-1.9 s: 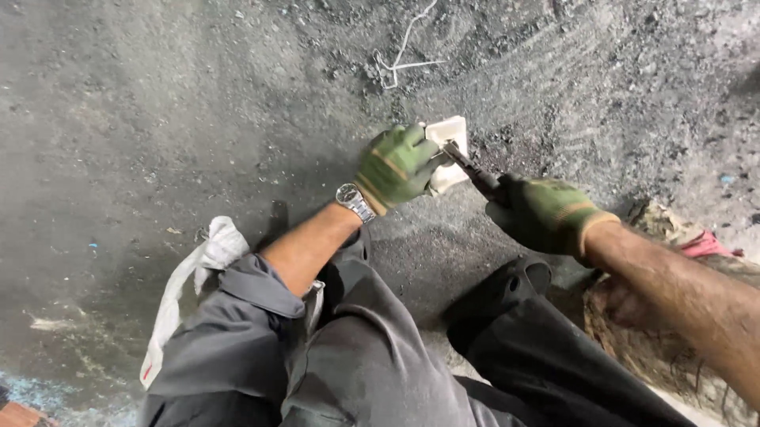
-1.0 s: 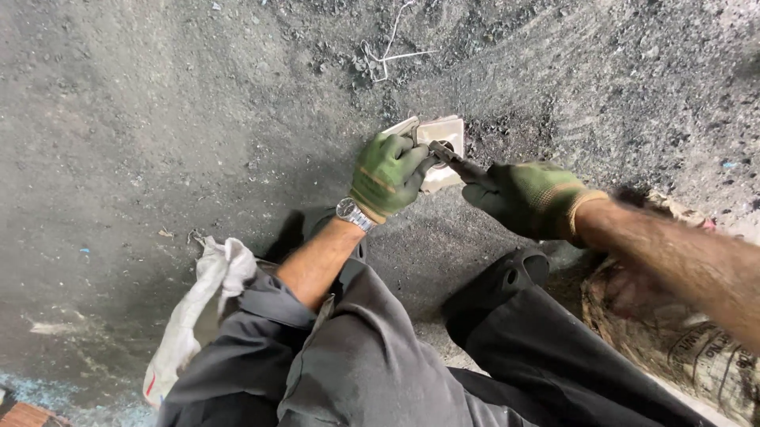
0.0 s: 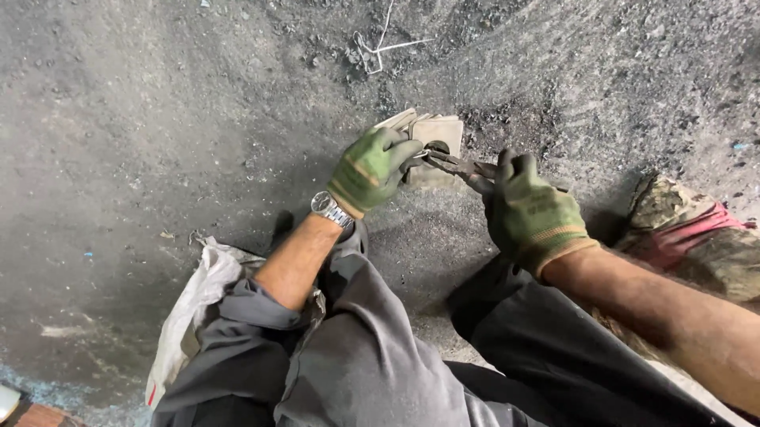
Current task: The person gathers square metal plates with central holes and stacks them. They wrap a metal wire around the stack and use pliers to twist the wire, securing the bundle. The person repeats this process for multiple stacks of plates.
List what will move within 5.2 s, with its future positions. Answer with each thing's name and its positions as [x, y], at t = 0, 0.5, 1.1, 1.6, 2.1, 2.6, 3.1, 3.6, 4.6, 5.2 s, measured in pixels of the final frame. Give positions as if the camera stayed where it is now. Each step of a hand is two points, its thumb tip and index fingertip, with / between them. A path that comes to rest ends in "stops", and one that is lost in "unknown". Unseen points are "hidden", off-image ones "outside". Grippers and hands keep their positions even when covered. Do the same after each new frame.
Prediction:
stack of square metal plates: [427, 147] [441, 137] [441, 134] [438, 132] [434, 128] [422, 146] [410, 149] [419, 139] outside outside
red-handled pliers: [471, 172] [498, 152] [489, 142] [479, 147] [475, 147] [489, 159] [556, 120] stops
left hand: [401, 159]/[414, 146] [444, 146]/[442, 127] [439, 144]/[439, 127] [444, 142]/[440, 125] [444, 126]/[436, 124] [435, 145]/[420, 130] [408, 155]/[402, 134] [406, 156]/[428, 131] [577, 26]/[570, 15] outside
right hand: [489, 197]/[505, 156] [508, 163]/[536, 140] [495, 169]/[511, 140] [484, 168]/[501, 160] [474, 161]/[502, 158] [524, 163]/[527, 149] [424, 179]/[442, 152] [427, 176]/[443, 136] outside outside

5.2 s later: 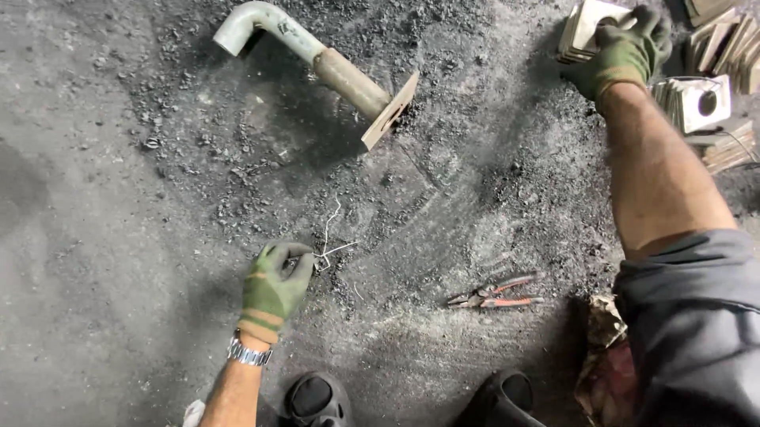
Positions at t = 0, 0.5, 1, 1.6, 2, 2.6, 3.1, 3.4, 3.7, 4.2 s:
stack of square metal plates: [596, 32] [535, 82] [414, 215] [390, 226] [335, 286] [318, 322] [320, 310] [329, 317] [339, 316] [354, 288]
long metal wire: hidden hidden hidden [47, 307] [71, 336] [138, 352] [142, 361] [140, 361] [131, 363] [150, 335]
left hand: [311, 259]/[309, 254] [207, 168]/[202, 170] unknown
right hand: [566, 70]/[596, 49] [530, 115]/[555, 88] [438, 210]/[447, 192] [408, 227]/[419, 201] [368, 269]/[362, 249] [368, 319]/[349, 297] [345, 314]/[338, 252] [357, 317]/[372, 268] [370, 315]/[371, 287] [374, 288]/[389, 271]

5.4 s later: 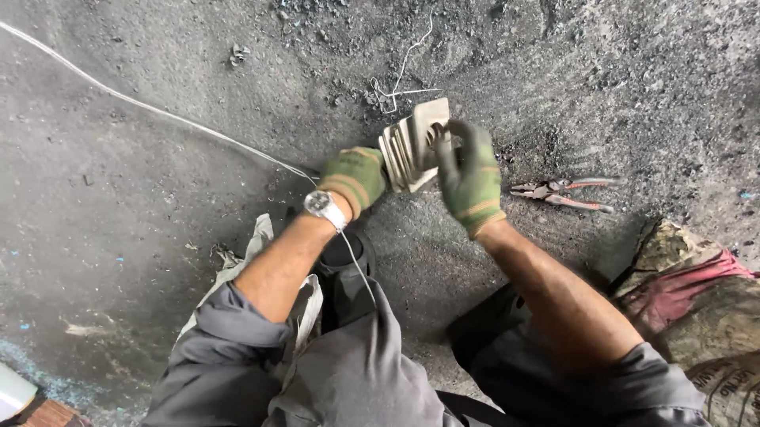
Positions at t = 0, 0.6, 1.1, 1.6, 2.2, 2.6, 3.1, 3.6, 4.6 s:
stack of square metal plates: [414, 146] [439, 147] [455, 159] [458, 149] [461, 145] [443, 144] [439, 148] stops
red-handled pliers: [559, 193] [559, 193] [559, 193] [559, 193] [559, 193] [559, 193] [559, 193] [543, 185] [441, 227]
long metal wire: [196, 126] [217, 112] [228, 123] [211, 149] [206, 177] [193, 190] [160, 206] [177, 189] [173, 181]
left hand: [377, 171]/[372, 172] [407, 167]/[398, 163] [432, 174]/[420, 168] [449, 167]/[433, 168] [428, 175]/[424, 177] [424, 176]/[412, 183] [415, 151]/[419, 181] [395, 192]/[390, 166] [385, 186]/[379, 183]
right hand: [430, 150]/[452, 134] [490, 141]/[485, 139] [481, 161]/[502, 157] [480, 142]/[478, 136] [460, 152]/[485, 134] [452, 159]/[460, 138] [436, 183]/[436, 156] [550, 206]/[566, 165] [435, 270]/[440, 264]

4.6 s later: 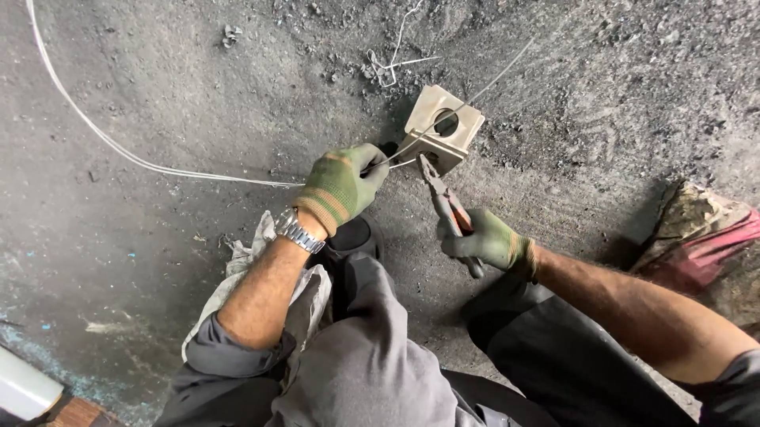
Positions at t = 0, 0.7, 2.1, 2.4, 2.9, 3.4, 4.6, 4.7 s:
stack of square metal plates: [441, 130] [441, 130] [441, 130] [441, 130] [441, 130] [426, 124] [435, 132] [441, 123]
red-handled pliers: [448, 206] [425, 211] [425, 208] [452, 204] [441, 216] stops
long metal wire: [166, 171] [170, 171] [177, 147] [177, 159] [170, 220] [163, 236] stops
left hand: [387, 165]/[381, 162] [392, 165]/[386, 163] [382, 157]/[380, 154] [390, 162]/[387, 158] [396, 169]/[386, 169] [379, 168]/[365, 125] [447, 158]/[429, 104] [457, 171]/[439, 91]
right hand: [444, 251]/[449, 245] [422, 240]/[419, 238] [425, 227]/[431, 225] [453, 221]/[466, 195] [408, 169]/[411, 154] [414, 166]/[449, 124] [482, 127]/[474, 124] [490, 122]/[479, 120]

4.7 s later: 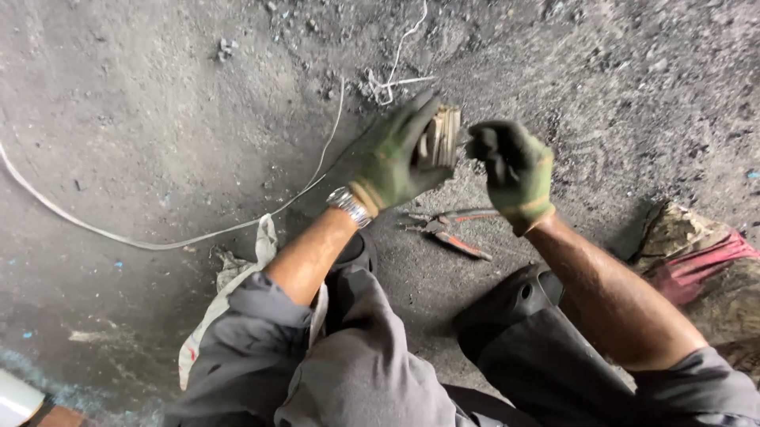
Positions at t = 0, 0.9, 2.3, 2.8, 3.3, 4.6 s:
stack of square metal plates: [439, 138] [449, 132] [449, 157] [454, 153] [460, 149] [445, 154]
red-handled pliers: [446, 229] [446, 229] [446, 229] [446, 229] [446, 229] [470, 184]
left hand: [452, 182]/[435, 106] [451, 136]/[436, 90] [462, 176]/[444, 120] [466, 173]/[460, 120] [473, 172]/[453, 132] [460, 174]/[452, 135]
right hand: [485, 136]/[474, 134] [476, 152]/[475, 141] [456, 203]/[439, 145] [447, 174]/[446, 161] [461, 252]/[463, 215] [519, 197]/[558, 194]

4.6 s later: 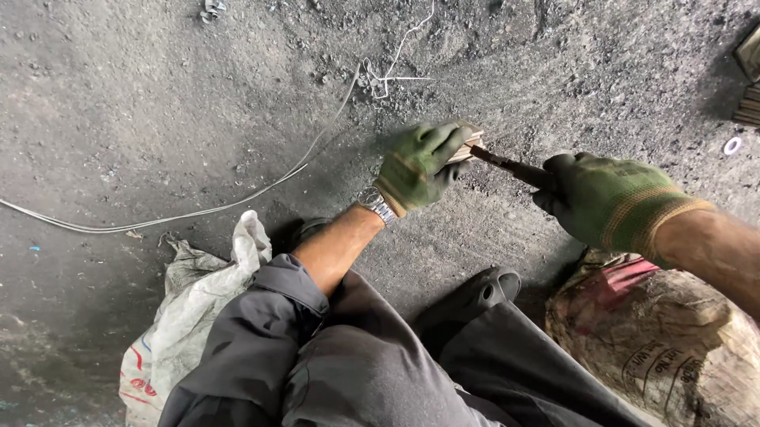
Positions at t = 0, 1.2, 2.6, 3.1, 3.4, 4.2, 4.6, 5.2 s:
red-handled pliers: [522, 172] [480, 204] [512, 144] [534, 152] [520, 152] [509, 155] [503, 178] [524, 194]
right hand: [533, 192]/[561, 192] [475, 227]/[461, 226] [518, 159]/[526, 160] [542, 164]/[541, 154] [540, 164]/[562, 170] [534, 171]/[554, 178] [494, 198]/[522, 227] [524, 225]/[529, 220]

